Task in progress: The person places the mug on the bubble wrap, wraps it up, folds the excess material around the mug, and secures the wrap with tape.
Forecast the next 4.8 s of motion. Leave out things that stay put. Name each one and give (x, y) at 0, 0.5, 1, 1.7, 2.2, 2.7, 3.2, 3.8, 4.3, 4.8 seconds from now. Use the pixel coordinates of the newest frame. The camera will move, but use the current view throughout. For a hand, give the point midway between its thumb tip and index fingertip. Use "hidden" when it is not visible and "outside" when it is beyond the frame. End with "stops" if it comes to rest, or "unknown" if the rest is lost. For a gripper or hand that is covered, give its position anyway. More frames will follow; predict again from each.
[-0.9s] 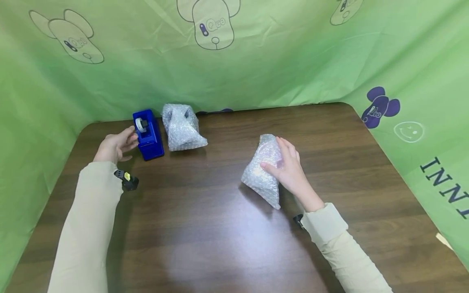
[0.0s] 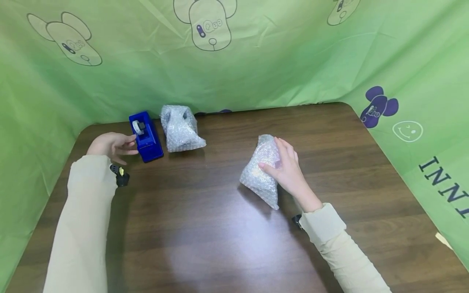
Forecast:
left hand: (138, 139) (144, 133) (140, 136) (141, 134) (139, 135) (146, 139) (145, 140) (148, 142) (155, 148) (153, 146)

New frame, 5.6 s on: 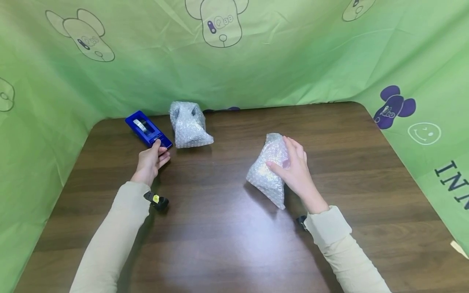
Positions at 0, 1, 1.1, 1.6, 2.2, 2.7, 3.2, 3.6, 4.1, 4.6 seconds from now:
piece of clear tape: hidden hidden hidden hidden (159, 155) (207, 151) (245, 148) (269, 158) (273, 157) (279, 152)
left hand: (164, 144) (161, 147) (161, 147) (159, 150) (162, 156) (210, 153) (252, 157) (275, 163) stops

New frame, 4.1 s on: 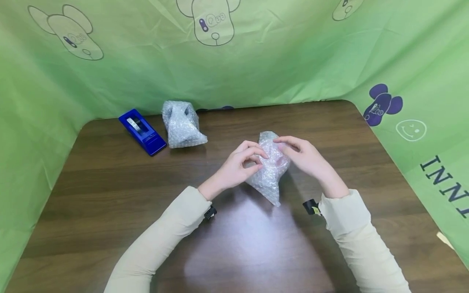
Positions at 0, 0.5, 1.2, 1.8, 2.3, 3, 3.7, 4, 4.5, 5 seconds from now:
piece of clear tape: (267, 155) (273, 151) (273, 151) (274, 148) (273, 146) stops
left hand: (270, 164) (272, 164) (272, 162) (272, 162) (272, 160) (268, 154) (268, 154) (267, 148) (269, 153) (269, 155)

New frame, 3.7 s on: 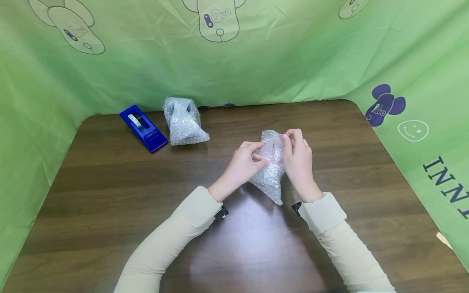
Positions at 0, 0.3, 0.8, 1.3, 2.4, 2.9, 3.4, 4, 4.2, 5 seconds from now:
piece of clear tape: (273, 143) (273, 144) (274, 144) (274, 145) (281, 145) stops
left hand: (272, 153) (270, 147) (273, 152) (272, 153) (278, 153) (280, 153) (278, 155) (283, 152) stops

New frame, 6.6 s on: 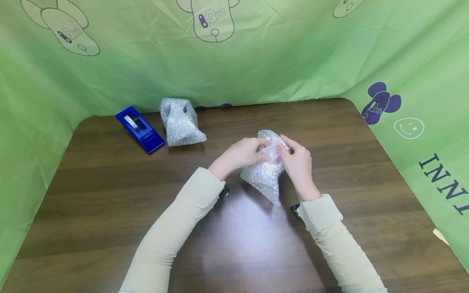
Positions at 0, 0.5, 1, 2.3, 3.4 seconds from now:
bubble-wrapped pink mug: (266, 165) (266, 165) (267, 165) (266, 162) (226, 119)
left hand: (275, 154) (272, 150) (266, 150) (262, 143) (217, 108)
right hand: (286, 139) (288, 138) (290, 138) (281, 159) (240, 116)

